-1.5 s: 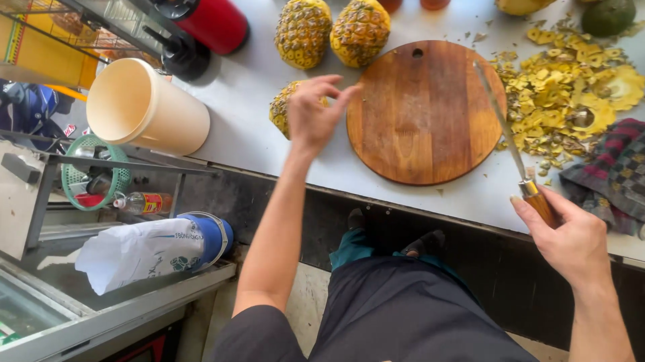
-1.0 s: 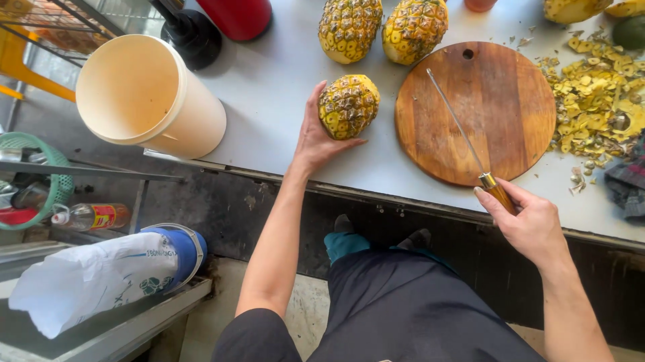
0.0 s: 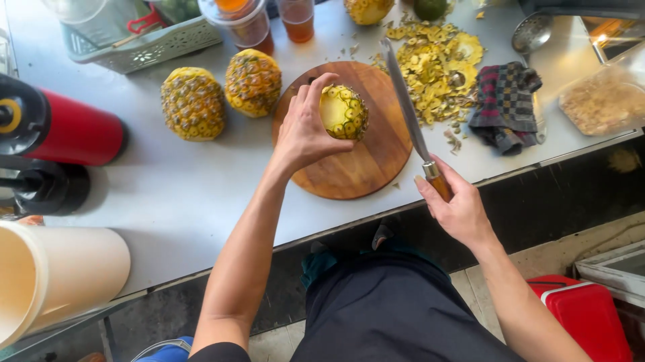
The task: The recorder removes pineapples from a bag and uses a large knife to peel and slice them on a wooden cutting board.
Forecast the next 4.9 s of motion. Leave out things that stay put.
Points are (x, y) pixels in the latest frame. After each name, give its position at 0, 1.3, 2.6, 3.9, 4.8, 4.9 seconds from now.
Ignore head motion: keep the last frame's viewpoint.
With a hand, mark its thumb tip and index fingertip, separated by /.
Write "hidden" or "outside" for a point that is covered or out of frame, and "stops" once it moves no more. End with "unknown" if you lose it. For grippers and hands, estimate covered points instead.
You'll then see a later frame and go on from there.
large knife with wooden handle: (415, 129) (390, 123) (384, 101) (396, 126) (382, 108) (380, 99)
small pineapple: (341, 114) (357, 102) stops
left hand: (350, 146)/(336, 75) (360, 100)/(338, 78) (364, 96)/(338, 76) (356, 100)/(336, 77) (364, 95)/(338, 77) (364, 95)/(338, 77)
right hand: (418, 185)/(426, 159) (425, 167)/(413, 146) (415, 129)/(397, 125) (433, 169)/(417, 152) (413, 141)/(396, 133) (411, 132)/(393, 126)

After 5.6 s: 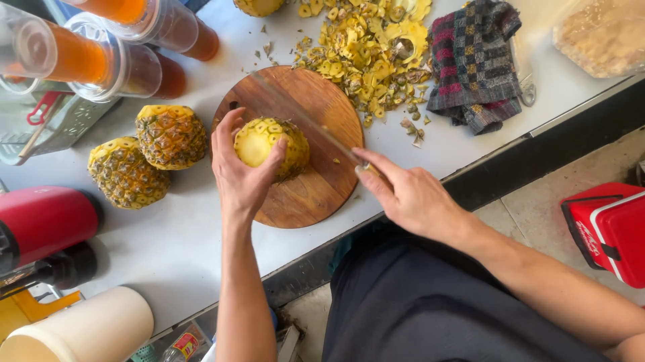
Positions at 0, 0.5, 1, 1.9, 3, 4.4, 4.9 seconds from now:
large knife with wooden handle: (322, 132) (307, 156) (285, 132) (332, 119) (326, 165) (313, 145) (352, 118)
left hand: (285, 140)/(240, 105) (282, 142)/(247, 118) (283, 140)/(248, 119) (289, 149)/(243, 99) (284, 144)/(246, 121) (287, 144)/(250, 121) (299, 165)/(265, 112)
right hand: (362, 172)/(354, 153) (355, 203)/(343, 170) (328, 171)/(316, 151) (364, 159)/(357, 145) (375, 209)/(359, 184) (345, 178)/(335, 168) (374, 156)/(367, 142)

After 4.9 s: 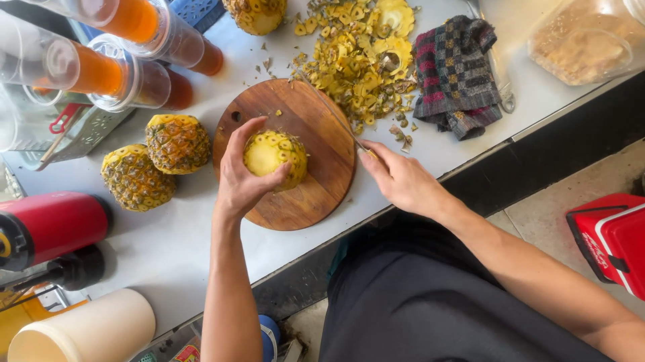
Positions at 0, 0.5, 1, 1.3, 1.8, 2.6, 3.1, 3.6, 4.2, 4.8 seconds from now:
large knife with wooden handle: (343, 123) (316, 174) (318, 169) (325, 169) (312, 154) (320, 174) (300, 152) (302, 147) (308, 170) (299, 166)
left hand: (292, 166)/(263, 118) (286, 157)/(254, 134) (290, 157)/(257, 135) (290, 158)/(258, 136) (293, 160)/(261, 134) (293, 159)/(256, 139) (293, 158)/(257, 138) (292, 162)/(259, 139) (294, 165)/(253, 144) (292, 166)/(254, 144)
right hand: (362, 157)/(358, 146) (360, 220)/(350, 190) (359, 211)/(347, 189) (365, 208)/(353, 190) (342, 182)/(335, 175) (364, 214)/(352, 190) (339, 187)/(329, 170) (338, 176)/(329, 169) (355, 213)/(343, 187) (348, 209)/(335, 182)

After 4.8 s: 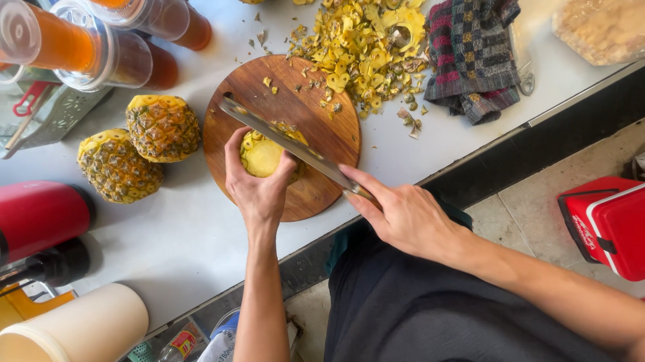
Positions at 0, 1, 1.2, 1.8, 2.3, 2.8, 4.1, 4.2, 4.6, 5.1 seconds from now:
large knife with wooden handle: (302, 154) (311, 140) (325, 127) (324, 177) (307, 154) (304, 139) (288, 161) (281, 155) (288, 148) (326, 157)
left hand: (293, 153)/(250, 128) (297, 160)/(258, 127) (300, 170)/(251, 117) (299, 156)/(255, 132) (298, 156)/(255, 128) (295, 158)/(257, 129) (303, 174)/(259, 140) (303, 174)/(259, 139) (301, 172)/(256, 130) (300, 174)/(257, 130)
right hand: (356, 200)/(341, 170) (351, 167)/(342, 165) (366, 167)/(357, 156) (379, 223)/(363, 188) (360, 199)/(344, 169) (350, 174)/(337, 162) (343, 204)/(328, 168) (338, 199)/(324, 164) (343, 193)/(329, 163) (374, 198)/(359, 180)

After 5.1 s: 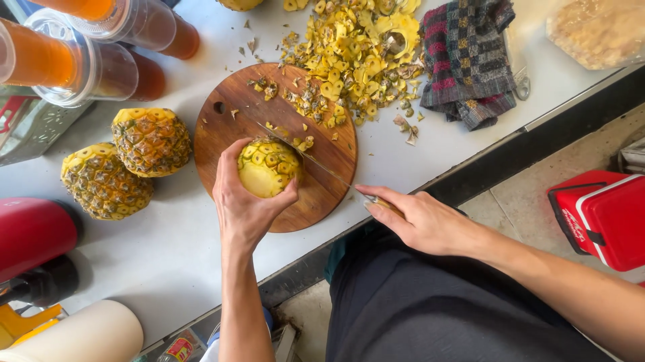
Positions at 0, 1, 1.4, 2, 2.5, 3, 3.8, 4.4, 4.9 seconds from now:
large knife with wooden handle: (322, 167) (308, 184) (316, 181) (304, 172) (284, 151) (313, 149) (277, 167) (328, 178) (308, 158)
left hand: (296, 184)/(250, 141) (294, 182)/(244, 153) (293, 182)/(242, 154) (293, 182)/(242, 152) (293, 182)/(242, 152) (291, 197)/(233, 122) (293, 186)/(245, 153) (296, 185)/(245, 150) (298, 189)/(247, 146)
right hand: (373, 208)/(356, 189) (364, 229)/(347, 193) (368, 226)/(353, 194) (356, 215)/(340, 187) (332, 187)/(317, 167) (354, 177)/(347, 171) (332, 207)/(317, 174) (375, 218)/(359, 194) (349, 187)/(337, 175)

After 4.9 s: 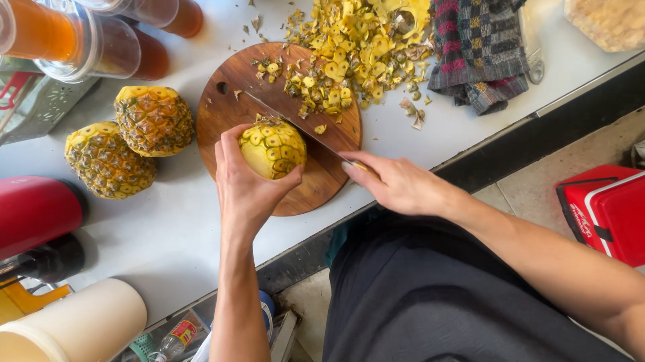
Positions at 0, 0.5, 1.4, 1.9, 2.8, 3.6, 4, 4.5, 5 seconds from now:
large knife with wooden handle: (312, 139) (332, 110) (294, 147) (306, 137) (342, 134) (295, 150) (299, 137) (348, 119) (330, 122)
small pineapple: (272, 149) (273, 148) (272, 147) (273, 146) (268, 164) (282, 128) (284, 128) (268, 140) (271, 134)
round pineapple end slice: hidden hidden hidden hidden hidden hidden (277, 126) (344, 69) (350, 71)
left hand: (301, 171)/(250, 125) (299, 174)/(253, 112) (299, 166)/(249, 132) (301, 165)/(254, 123) (295, 192)/(243, 140) (308, 166)/(261, 110) (301, 169)/(260, 111) (284, 180)/(249, 105) (290, 170)/(251, 104)
right hand: (354, 169)/(342, 158) (368, 150)/(361, 136) (345, 187)/(329, 160) (357, 176)/(344, 165) (373, 178)/(358, 152) (343, 210)/(334, 179) (332, 185)/(328, 162) (374, 138)/(360, 141) (370, 167)/(361, 157)

